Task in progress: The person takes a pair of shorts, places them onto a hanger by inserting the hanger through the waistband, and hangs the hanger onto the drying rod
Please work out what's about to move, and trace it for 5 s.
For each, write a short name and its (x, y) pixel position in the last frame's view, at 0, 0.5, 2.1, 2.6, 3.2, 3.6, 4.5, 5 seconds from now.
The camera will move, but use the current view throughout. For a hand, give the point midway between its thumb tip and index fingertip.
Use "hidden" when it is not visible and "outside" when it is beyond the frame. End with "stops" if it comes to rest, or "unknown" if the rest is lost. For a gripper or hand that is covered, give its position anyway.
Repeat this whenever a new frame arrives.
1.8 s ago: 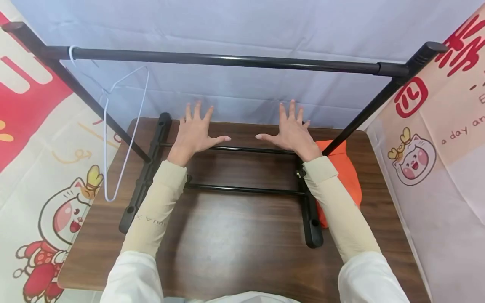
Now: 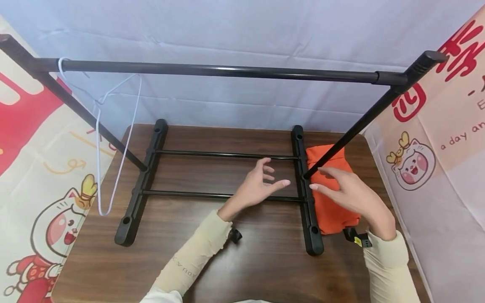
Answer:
orange shorts: (330, 192) (330, 192) (343, 188) (350, 196) (343, 218) (317, 211) (263, 193) (268, 185)
left hand: (284, 169) (312, 183) (338, 184) (345, 184) (335, 197) (302, 197) (258, 184) (243, 175)
right hand: (321, 179) (338, 178) (358, 184) (366, 185) (358, 200) (337, 203) (272, 193) (274, 182)

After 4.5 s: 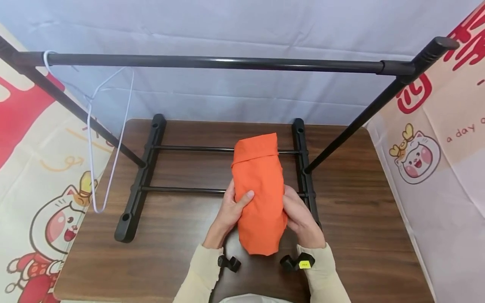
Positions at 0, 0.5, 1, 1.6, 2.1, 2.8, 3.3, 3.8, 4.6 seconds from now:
orange shorts: (260, 194) (264, 185) (260, 187) (270, 181) (281, 172) (269, 190) (254, 159) (252, 156) (258, 176)
left hand: (257, 180) (242, 171) (238, 177) (232, 169) (274, 188) (265, 163) (236, 127) (235, 125) (255, 160)
right hand: (272, 190) (274, 177) (289, 171) (301, 161) (294, 152) (287, 152) (287, 157) (296, 149) (293, 163)

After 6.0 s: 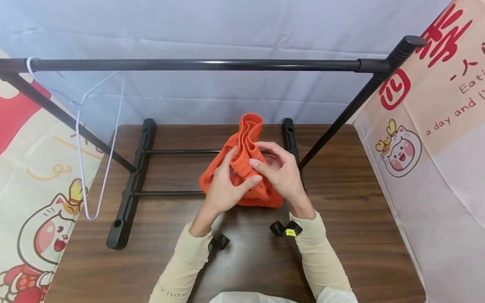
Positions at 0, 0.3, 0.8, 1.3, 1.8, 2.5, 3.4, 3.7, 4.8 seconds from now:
orange shorts: (244, 166) (245, 164) (244, 158) (242, 142) (236, 155) (224, 170) (222, 171) stops
left hand: (258, 159) (248, 157) (183, 132) (169, 112) (167, 126) (183, 178) (163, 162) (158, 150) (79, 103)
right hand: (259, 153) (260, 155) (312, 132) (330, 122) (311, 133) (285, 167) (283, 163) (282, 162) (278, 164)

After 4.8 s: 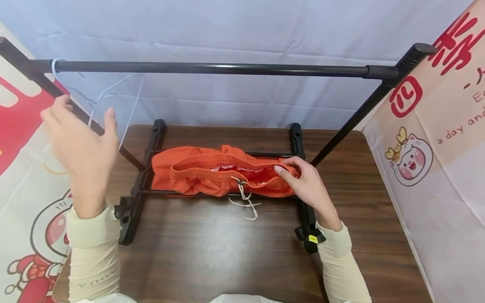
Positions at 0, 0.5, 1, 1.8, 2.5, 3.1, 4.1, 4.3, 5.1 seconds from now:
light blue wire hanger: (102, 109) (107, 114) (108, 107) (100, 81) (129, 119) (174, 142) (221, 143) (223, 149) (220, 177)
left hand: (96, 101) (103, 99) (121, 95) (101, 87) (134, 115) (177, 142) (219, 147) (225, 152) (215, 186)
right hand: (284, 167) (283, 167) (281, 169) (279, 169) (278, 171) (277, 172) (278, 172) (280, 170) (304, 159)

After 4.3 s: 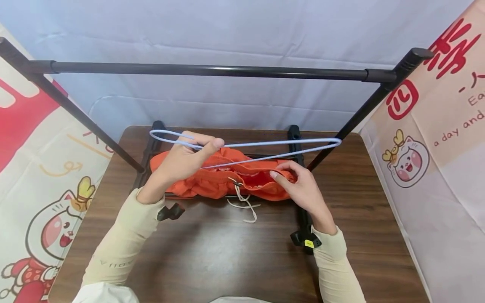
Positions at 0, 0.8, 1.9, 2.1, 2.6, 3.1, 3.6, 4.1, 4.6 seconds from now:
orange shorts: (225, 175) (229, 174) (227, 177) (228, 178) (236, 181) (236, 190) (200, 157) (215, 180) (222, 187)
light blue wire hanger: (226, 150) (221, 179) (224, 176) (226, 178) (230, 168) (231, 174) (123, 123) (166, 145) (192, 152)
left hand: (226, 154) (215, 187) (217, 182) (220, 183) (198, 179) (201, 182) (106, 144) (141, 167) (173, 187)
right hand: (279, 172) (304, 160) (281, 178) (281, 182) (305, 177) (303, 177) (293, 200) (299, 212) (322, 169)

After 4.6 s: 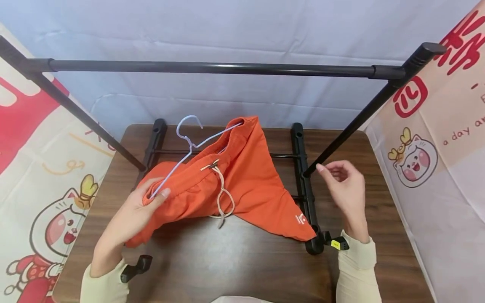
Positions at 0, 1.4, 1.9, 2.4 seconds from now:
orange shorts: (224, 185) (176, 145) (149, 148) (146, 141)
light blue wire hanger: (193, 150) (110, 98) (76, 102) (70, 85)
left hand: (174, 184) (125, 162) (95, 160) (98, 151)
right hand: (326, 167) (337, 133) stops

